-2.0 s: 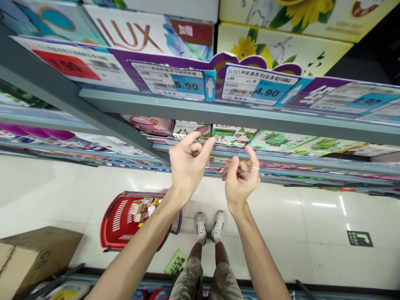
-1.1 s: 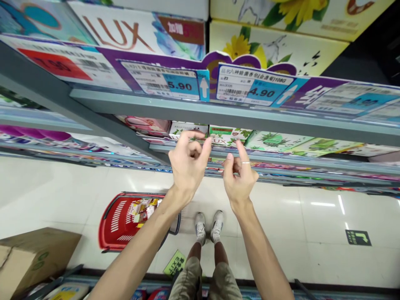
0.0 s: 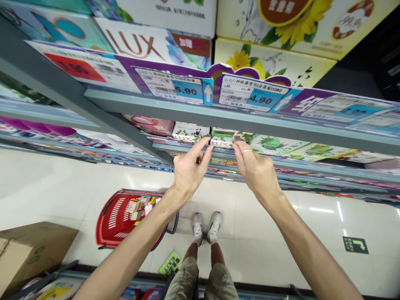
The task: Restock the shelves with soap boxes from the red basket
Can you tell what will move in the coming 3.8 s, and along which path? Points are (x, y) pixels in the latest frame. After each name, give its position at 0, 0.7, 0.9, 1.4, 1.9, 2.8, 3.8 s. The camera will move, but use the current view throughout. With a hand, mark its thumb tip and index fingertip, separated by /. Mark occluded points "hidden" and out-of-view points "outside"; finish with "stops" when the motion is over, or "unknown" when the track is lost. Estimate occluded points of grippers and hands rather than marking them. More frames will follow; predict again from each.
left hand: (211, 147)/(210, 139) (209, 144)/(210, 139) (211, 144)/(211, 139) (217, 139)/(214, 133) (214, 137)/(213, 132) (216, 140)/(213, 136) (187, 149)/(182, 137)
right hand: (237, 150)/(234, 143) (238, 150)/(234, 144) (234, 151)/(231, 144) (238, 152)/(234, 143) (240, 153)/(237, 145) (243, 156)/(242, 150) (252, 202)/(254, 193)

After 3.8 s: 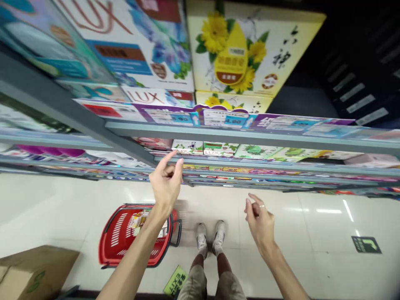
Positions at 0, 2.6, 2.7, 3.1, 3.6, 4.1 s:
green and white LUX soap box: hidden hidden hidden (134, 217) (65, 278) hidden
left hand: (182, 160)/(177, 150) (111, 287)/(119, 289) (115, 279)/(125, 277) (123, 266)/(129, 264) (76, 284)/(75, 271) unknown

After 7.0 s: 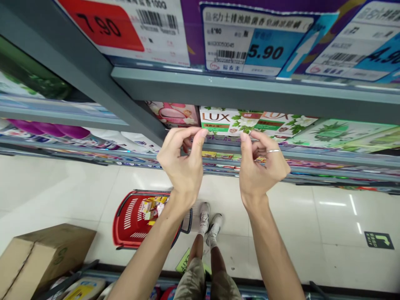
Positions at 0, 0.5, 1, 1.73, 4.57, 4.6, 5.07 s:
left hand: (203, 130)/(205, 132) (202, 131)/(204, 130) (204, 128)/(205, 131) (205, 128)/(205, 129) (146, 242)/(148, 244) (148, 239)/(150, 240) (157, 227)/(159, 224)

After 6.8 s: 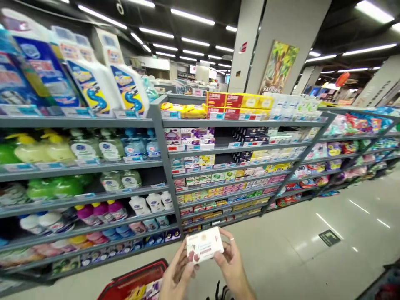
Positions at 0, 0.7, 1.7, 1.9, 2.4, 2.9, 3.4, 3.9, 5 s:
white and pink soap box: (204, 245) (304, 200) (293, 169) (300, 169) (279, 173) (257, 167) (253, 169) (251, 171) (249, 172)
left hand: (189, 257)/(186, 237) (279, 214)/(264, 205) (280, 179)/(273, 179) (288, 179)/(279, 178) (274, 181)/(265, 182) (254, 174)/(250, 170) (250, 175)/(247, 172) (248, 177)/(245, 174) (251, 177)/(251, 175)
right hand: (214, 253)/(216, 230) (295, 214)/(286, 206) (292, 181)/(287, 177) (297, 178)/(290, 175) (279, 180)/(275, 176) (259, 171)/(258, 167) (256, 172)/(255, 169) (254, 173)/(253, 172) (258, 175)/(256, 174)

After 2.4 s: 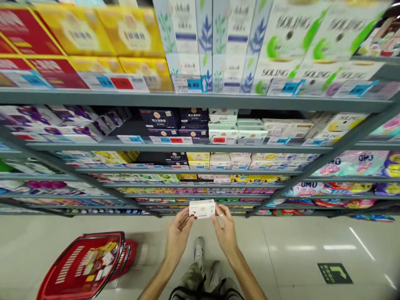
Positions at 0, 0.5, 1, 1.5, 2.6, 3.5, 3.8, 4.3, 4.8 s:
white and pink soap box: (202, 208) (204, 179) stops
left hand: (193, 217)/(190, 209) (197, 186)/(196, 178) (197, 184)/(197, 178) (198, 186)/(197, 180) (201, 187)/(203, 184) (208, 185)/(210, 183) (208, 185)/(209, 183) (208, 185)/(209, 183) (198, 184)/(195, 180)
right hand: (213, 216)/(213, 204) (211, 183)/(212, 176) (210, 182)/(209, 177) (209, 183)/(209, 180) (214, 186)/(214, 183) (218, 184)/(218, 182) (220, 184)/(220, 182) (219, 184)/(219, 183) (211, 185)/(211, 180)

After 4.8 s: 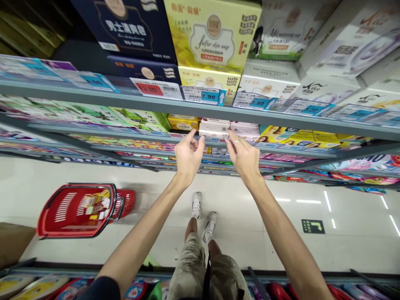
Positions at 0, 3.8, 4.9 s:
white and pale green soap box: hidden (108, 212) outside
right hand: (228, 142)/(227, 133) (108, 215)/(110, 206) outside

